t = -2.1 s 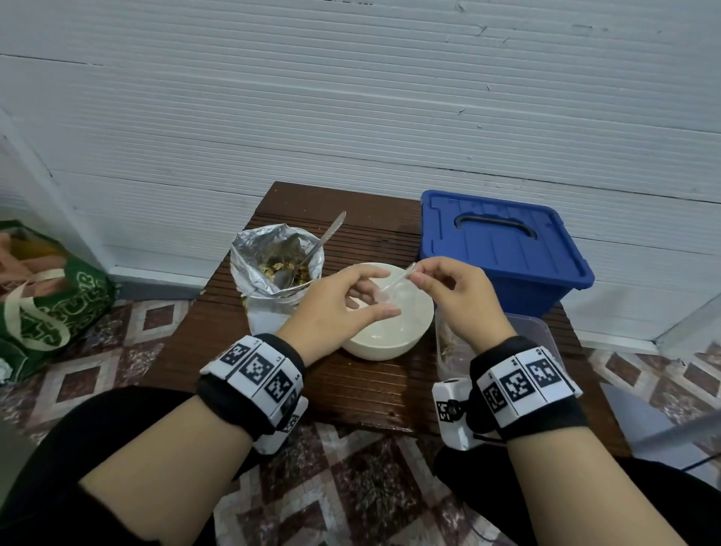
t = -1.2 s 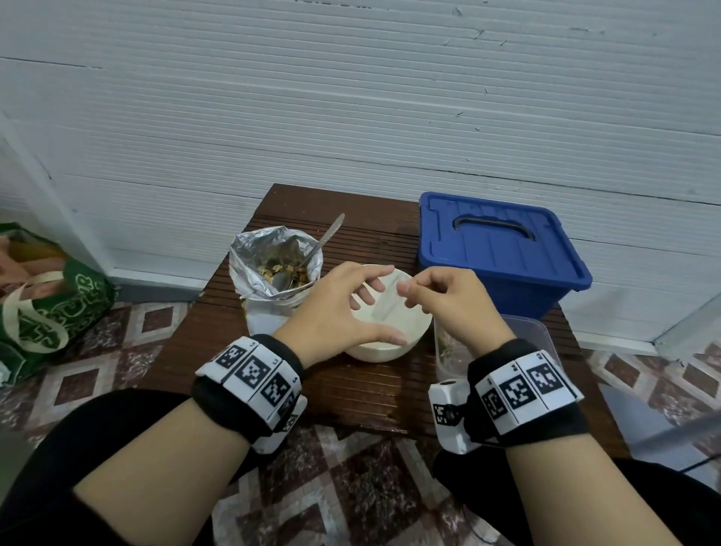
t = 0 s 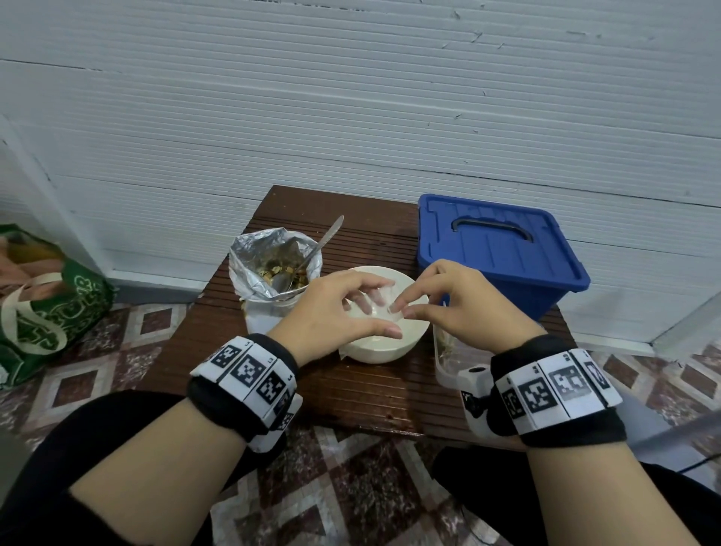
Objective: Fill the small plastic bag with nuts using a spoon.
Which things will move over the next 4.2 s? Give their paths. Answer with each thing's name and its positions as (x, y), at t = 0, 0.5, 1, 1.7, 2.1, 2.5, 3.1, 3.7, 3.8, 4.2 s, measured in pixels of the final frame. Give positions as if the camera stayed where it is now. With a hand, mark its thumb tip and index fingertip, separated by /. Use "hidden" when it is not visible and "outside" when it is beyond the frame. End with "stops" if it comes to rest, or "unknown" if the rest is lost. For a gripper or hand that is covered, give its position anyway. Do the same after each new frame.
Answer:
small clear plastic bag: (377, 310) (368, 257) (239, 202) (254, 225) (240, 215) (242, 242) (259, 245) (233, 226) (235, 226) (240, 228)
metal spoon: (311, 253) (311, 253) (311, 253) (307, 253) (320, 252) (343, 223) (321, 215) (320, 171) (331, 185) (287, 253)
left hand: (399, 338)/(394, 286) (395, 279)/(384, 236) (275, 214)/(249, 172) (289, 235)/(265, 211) (275, 229)/(253, 204) (271, 262)/(257, 224) (297, 268)/(279, 235) (266, 231)/(248, 224) (266, 234)/(251, 223) (268, 237)/(253, 221)
right hand: (395, 318)/(387, 314) (428, 242)/(416, 246) (321, 216)/(333, 213) (313, 225)/(308, 241) (362, 209)/(345, 230) (410, 177)/(385, 196) (363, 164)/(341, 189) (394, 119)/(368, 134) (395, 130)/(372, 149) (291, 225)/(293, 240)

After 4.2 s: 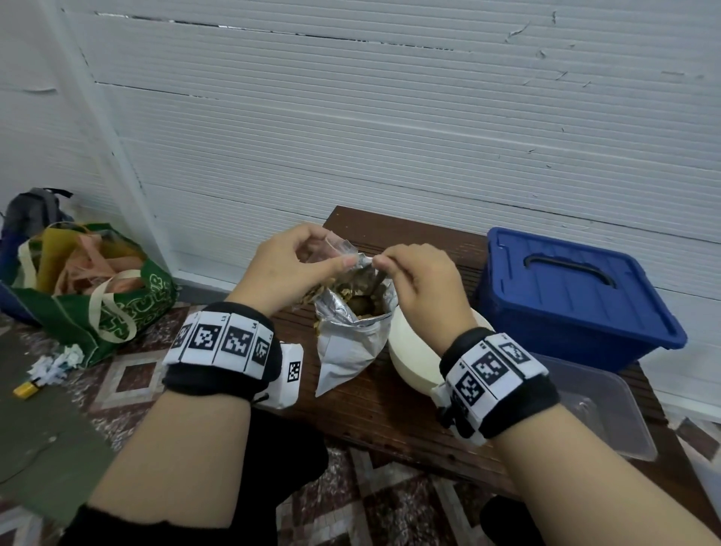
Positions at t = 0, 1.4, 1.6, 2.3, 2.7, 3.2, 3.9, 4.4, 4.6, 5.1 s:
small clear plastic bag: (331, 253) (335, 264) (348, 270) (330, 254) (331, 253) (331, 253) (331, 253) (331, 258) (334, 267) (346, 272)
metal spoon: (373, 281) (421, 245) (409, 247) (419, 208) (377, 274) (387, 275) (395, 282) (428, 253) (419, 249) (401, 249)
left hand: (357, 264)/(343, 248) (367, 286)/(355, 253) (372, 292)/(361, 260) (355, 255)/(339, 250) (357, 255)/(343, 248) (357, 258)/(343, 249) (358, 260)/(344, 248) (356, 272)/(341, 254) (364, 285)/(348, 263) (378, 291)/(359, 271)
right hand: (381, 256)/(377, 269) (494, 195)/(463, 214) (467, 197)/(440, 218) (497, 167)/(471, 179) (391, 241)/(382, 252) (406, 240)/(394, 257) (448, 247)/(426, 260) (505, 210)/(477, 223) (492, 199)/(463, 216) (454, 206)/(429, 223)

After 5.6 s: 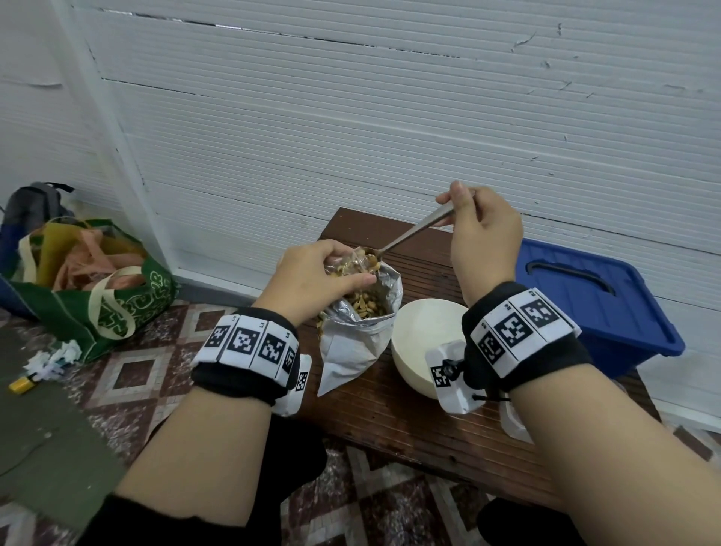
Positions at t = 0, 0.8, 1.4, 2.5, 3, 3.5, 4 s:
small clear plastic bag: (349, 266) (343, 249) (406, 256) (513, 368) (570, 380) (547, 393) (532, 408)
metal spoon: (409, 233) (397, 275) hidden (399, 283) stops
left hand: (376, 281)/(358, 258) (369, 259)/(357, 242) (418, 251)/(416, 226) (503, 373)/(502, 340) (494, 364)/(488, 329) (471, 343)/(468, 326) (467, 344)/(464, 329)
right hand: (459, 184)/(435, 201) (433, 228)/(420, 247) (467, 218)/(448, 237) (518, 326)/(517, 354) (573, 347)/(579, 371) (552, 363)/(560, 390) (516, 395)/(524, 407)

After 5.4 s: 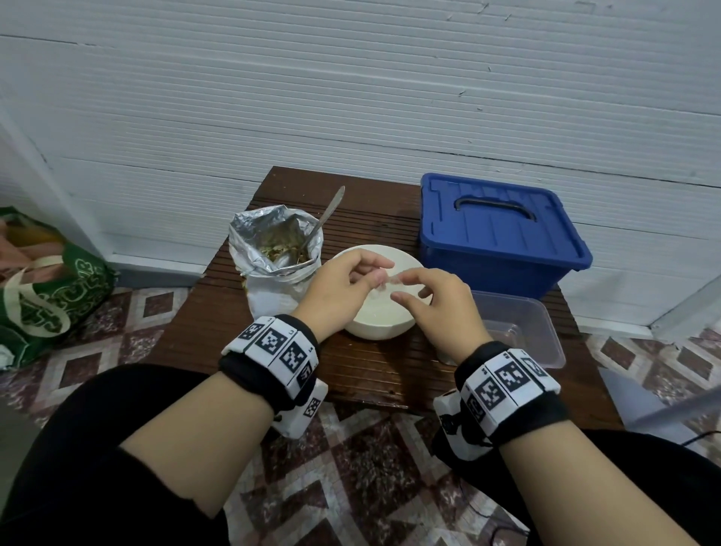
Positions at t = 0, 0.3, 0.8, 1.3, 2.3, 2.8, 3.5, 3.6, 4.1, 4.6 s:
small clear plastic bag: (386, 293) (389, 291) (397, 274) (403, 299) (388, 236) (241, 184) (255, 197) (255, 196) (243, 206) (264, 225)
metal spoon: (317, 226) (317, 226) (317, 226) (317, 226) (317, 226) (317, 226) (309, 231) (314, 233) (338, 211) (330, 200)
left hand: (381, 275)/(394, 267) (388, 275)/(389, 268) (382, 270)/(375, 242) (412, 332)/(415, 267) (410, 253)/(389, 208) (276, 192)/(245, 172) (289, 208)/(259, 187) (287, 208)/(259, 186) (271, 224)/(248, 195) (295, 247)/(279, 215)
right hand: (390, 292)/(387, 282) (400, 280)/(396, 276) (423, 277)/(419, 274) (404, 283)/(425, 243) (429, 246)/(421, 255) (336, 207)/(341, 200) (320, 208)/(311, 218) (331, 209)/(319, 219) (394, 178)/(377, 182) (375, 160)/(358, 167)

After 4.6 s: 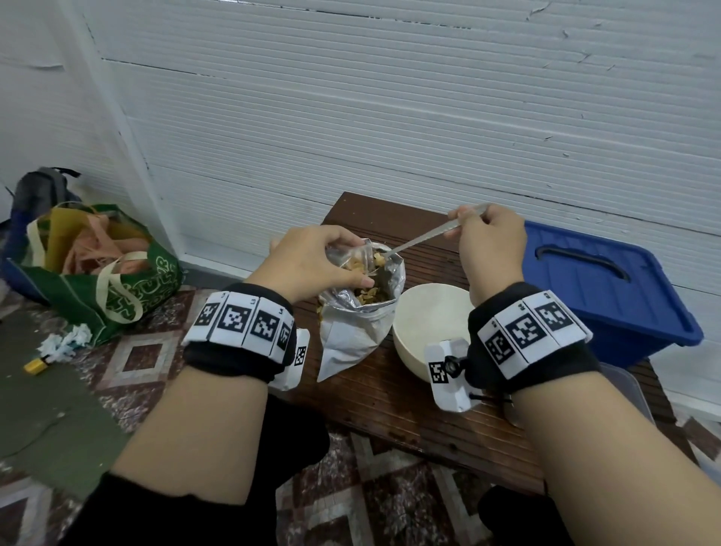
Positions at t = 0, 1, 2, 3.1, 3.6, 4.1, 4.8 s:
small clear plastic bag: (351, 259) (339, 236) (342, 239) (356, 240) (338, 233) stops
metal spoon: (416, 241) (429, 234) (414, 266) (409, 212) (444, 225) (391, 264) (419, 262)
left hand: (379, 285)/(365, 250) (371, 248)/(352, 237) (371, 254)/(356, 241) (389, 253)/(373, 237) (366, 244)/(349, 233) (366, 247)/(353, 234) (363, 250)/(351, 233)
right hand: (469, 208)/(449, 213) (486, 196)/(469, 203) (476, 236)/(455, 240) (463, 173)/(444, 178) (509, 193)/(490, 198) (403, 247)/(391, 255) (483, 231)/(462, 237)

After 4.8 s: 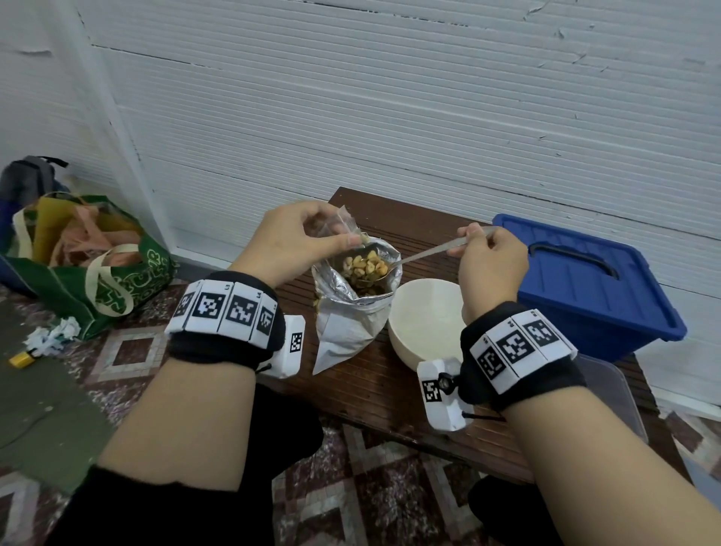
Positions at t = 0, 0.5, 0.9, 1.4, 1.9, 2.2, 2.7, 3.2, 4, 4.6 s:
small clear plastic bag: (336, 227) (336, 236) (347, 245) (352, 244) (354, 245) (350, 239) (347, 232) (343, 219) (377, 236) (482, 274)
metal spoon: (416, 257) (434, 225) (417, 226) (406, 227) (405, 223) (406, 208) (418, 184) (427, 226) (404, 259) hidden
left hand: (361, 243)/(349, 226) (363, 251)/(347, 232) (379, 265)/(363, 240) (386, 262)/(368, 242) (383, 259)/(366, 239) (381, 252)/(361, 233) (375, 242)/(355, 234) (371, 231)/(359, 218) (397, 231)/(398, 203) (491, 283)/(486, 230)
right hand: (479, 227)/(458, 232) (509, 196)/(486, 201) (477, 193)/(453, 205) (457, 193)/(437, 202) (453, 188)/(433, 198) (451, 171)/(433, 177) (467, 140)/(450, 149) (481, 179)/(465, 200) (408, 200)/(400, 230) (508, 237)/(503, 254)

